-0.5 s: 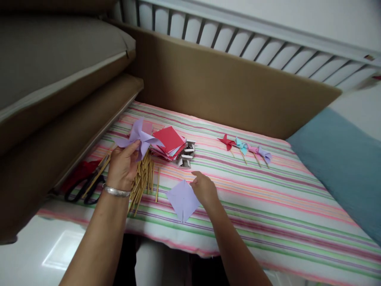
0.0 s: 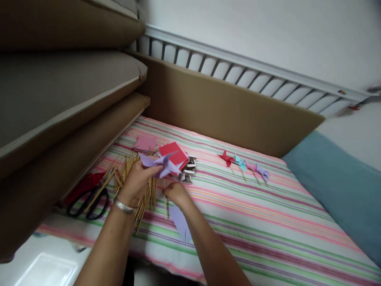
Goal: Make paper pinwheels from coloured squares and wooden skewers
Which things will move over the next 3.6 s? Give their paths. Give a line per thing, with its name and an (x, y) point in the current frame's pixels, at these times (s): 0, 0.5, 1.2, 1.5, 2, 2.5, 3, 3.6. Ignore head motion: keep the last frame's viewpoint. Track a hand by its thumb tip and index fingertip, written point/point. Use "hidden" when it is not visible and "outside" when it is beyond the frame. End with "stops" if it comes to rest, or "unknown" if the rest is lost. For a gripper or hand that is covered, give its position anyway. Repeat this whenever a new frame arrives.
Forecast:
purple folded paper pinwheel: (161, 164) (201, 195) (207, 191) (208, 193) (208, 192) (208, 192) (207, 192) (206, 189)
wooden skewer: (166, 205) (210, 181) (211, 182) (211, 182) (212, 183) (211, 182) (211, 183) (209, 181)
left hand: (164, 166)/(162, 161) (202, 192)/(202, 194) (206, 189)/(210, 188) (205, 189)/(209, 188) (206, 188)/(210, 188) (207, 188)/(209, 188) (205, 187)/(206, 188) (201, 184)/(198, 183)
right hand: (166, 191)/(167, 193) (208, 183)/(206, 183) (209, 186)/(205, 184) (209, 186)/(205, 185) (208, 186)/(206, 186) (207, 187)/(205, 185) stops

